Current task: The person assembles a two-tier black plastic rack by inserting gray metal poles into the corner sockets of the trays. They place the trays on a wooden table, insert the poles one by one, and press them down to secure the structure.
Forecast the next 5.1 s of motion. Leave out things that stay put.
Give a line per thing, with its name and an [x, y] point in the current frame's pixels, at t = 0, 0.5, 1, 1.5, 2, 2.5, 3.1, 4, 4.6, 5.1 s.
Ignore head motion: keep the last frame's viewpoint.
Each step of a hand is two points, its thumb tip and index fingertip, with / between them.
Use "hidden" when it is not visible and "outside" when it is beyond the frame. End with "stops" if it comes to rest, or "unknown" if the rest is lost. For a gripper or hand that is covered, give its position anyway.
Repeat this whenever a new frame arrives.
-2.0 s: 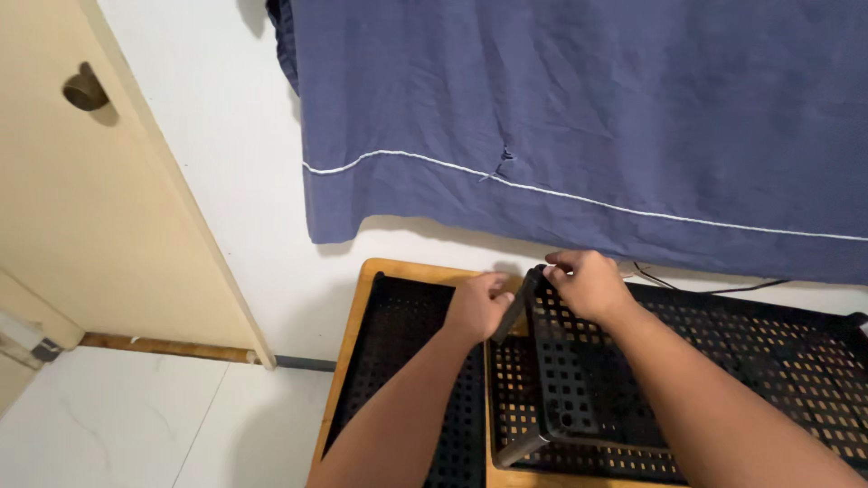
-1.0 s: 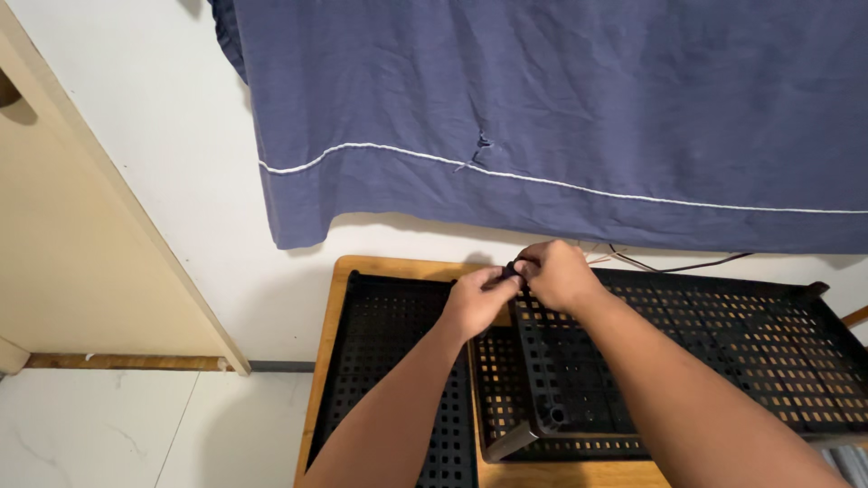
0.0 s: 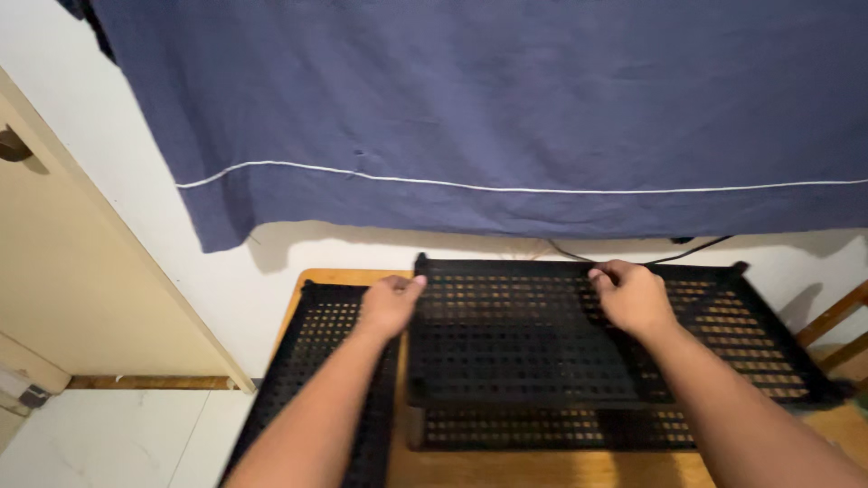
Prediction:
black perforated two-tier rack: [590, 342] [575, 344] [566, 332] [561, 325] [555, 330] [555, 334] [549, 337] [562, 328] [562, 323] [556, 333]
left hand: [422, 280]/[408, 287] [393, 313]/[373, 306] [376, 312]/[369, 313] [378, 311]/[372, 307] [381, 238]/[360, 245] [378, 234]/[367, 252] [368, 250]/[364, 258] [379, 268]/[357, 304] [380, 296]/[359, 330] [382, 308]/[353, 340]
right hand: [594, 272]/[599, 270] [741, 313]/[743, 303] [737, 319]/[729, 314] [731, 318]/[719, 311] [704, 246]/[704, 268] [678, 247]/[677, 260] [681, 258]/[677, 266] [700, 273]/[705, 305] [714, 307]/[707, 334] [712, 316]/[718, 344]

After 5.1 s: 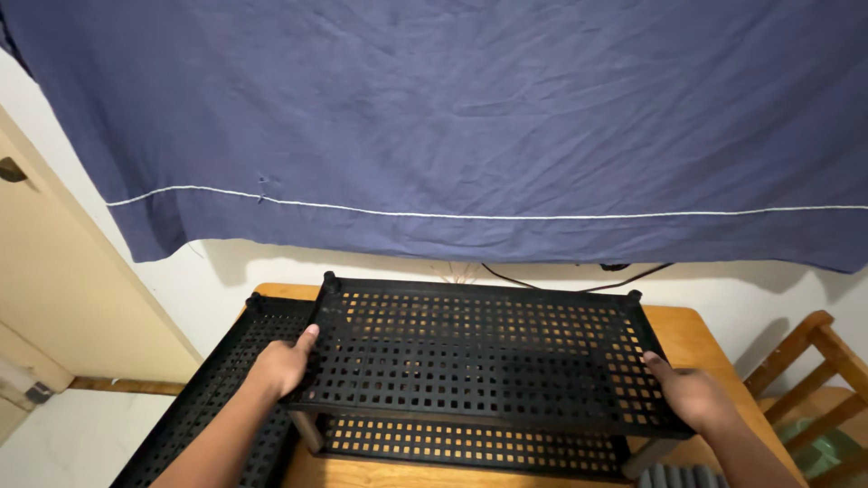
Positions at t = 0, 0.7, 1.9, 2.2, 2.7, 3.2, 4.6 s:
black perforated two-tier rack: [481, 362] [487, 353] [484, 352] [482, 360] [486, 393] [497, 403] [576, 439]
left hand: [314, 329]/[294, 359] [322, 270]/[312, 298] [302, 302]/[308, 318] [286, 341]/[302, 339] [290, 362]/[299, 358] [292, 362]/[285, 359] [706, 380]/[699, 367]
right hand: [647, 354]/[666, 385] [651, 288]/[649, 320] [657, 323]/[659, 339] [685, 374]/[676, 375] [685, 392]/[677, 385] [690, 390]/[680, 390] outside

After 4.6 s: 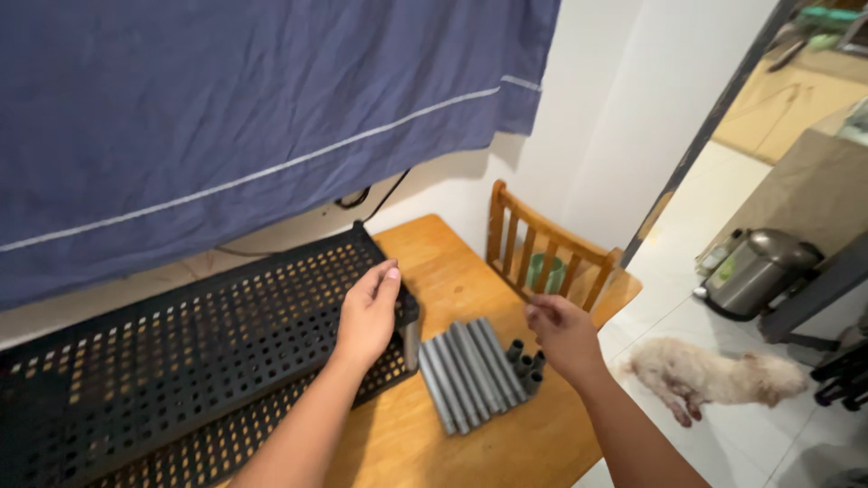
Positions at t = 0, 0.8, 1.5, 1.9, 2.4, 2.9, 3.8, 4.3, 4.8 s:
gray metal pole: [486, 369] [472, 370] [455, 315] [434, 299] [405, 287] [397, 310] [431, 322] [424, 312] [424, 267]
left hand: [395, 275]/[396, 267] [390, 343]/[391, 317] [383, 323]/[369, 284] [362, 321]/[359, 295] [341, 336]/[351, 325] [404, 350]/[386, 318] [419, 337]/[401, 310] [397, 330]/[379, 301] [391, 333]/[382, 309]
right hand: [530, 308]/[532, 305] [480, 408]/[495, 395] [507, 339]/[499, 327] [498, 297]/[490, 270] [444, 275]/[428, 250] [409, 303]/[394, 270] [455, 312]/[448, 324] [456, 303]/[452, 316] [432, 267]/[417, 241]

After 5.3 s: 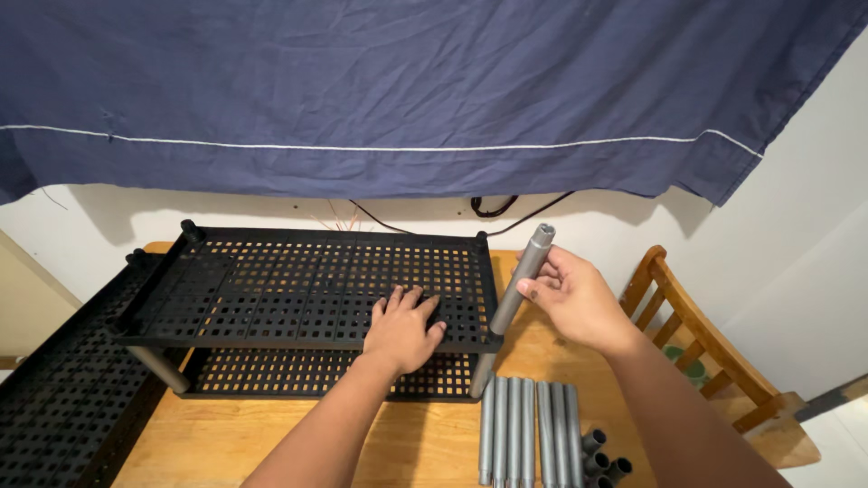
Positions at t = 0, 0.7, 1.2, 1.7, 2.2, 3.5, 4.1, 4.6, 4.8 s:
left hand: [441, 326]/[434, 296] [437, 322]/[434, 295] [476, 323]/[474, 301] [460, 330]/[464, 311] stops
right hand: [522, 282]/[518, 266] [508, 288]/[520, 281] [509, 281]/[510, 247] [509, 280]/[520, 259] [504, 281]/[519, 247] [512, 285]/[517, 270] [506, 285]/[514, 256] [508, 282]/[517, 264] [504, 278]/[526, 269]

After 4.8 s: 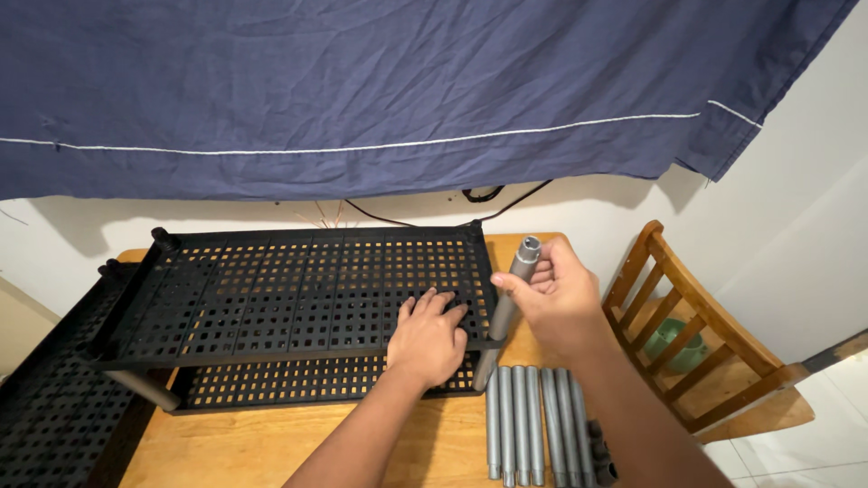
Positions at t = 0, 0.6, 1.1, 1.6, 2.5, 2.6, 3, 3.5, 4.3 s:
right hand: [499, 277]/[522, 266] [513, 281]/[510, 258] [500, 272]/[525, 268] [516, 276]/[509, 248] [495, 270]/[522, 256] [503, 283]/[512, 239] [510, 277]/[510, 252] [492, 271]/[522, 263] [499, 270]/[526, 263]

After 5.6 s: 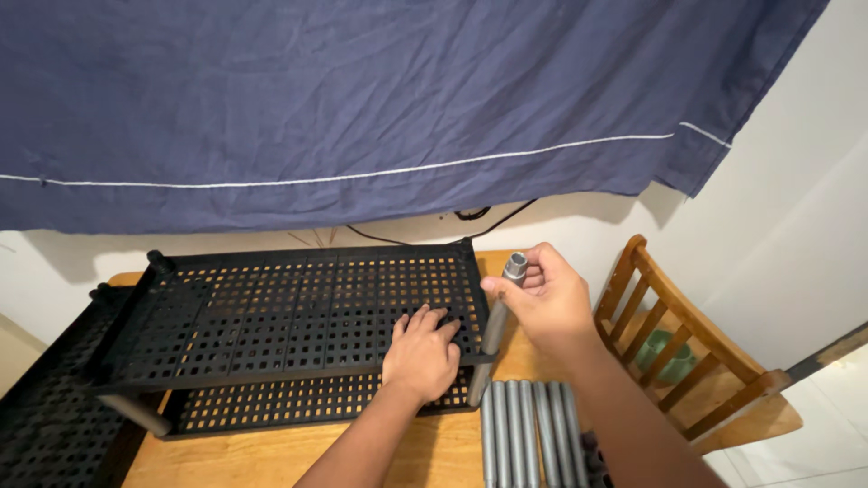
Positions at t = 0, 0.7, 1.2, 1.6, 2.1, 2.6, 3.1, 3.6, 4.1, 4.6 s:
right hand: [491, 285]/[510, 273] [499, 284]/[510, 269] [487, 284]/[507, 261] [499, 287]/[501, 272] [490, 284]/[520, 278] [497, 294]/[507, 276] [488, 299]/[500, 262] [496, 293]/[509, 281] [486, 289]/[512, 284] [552, 319]/[563, 284]

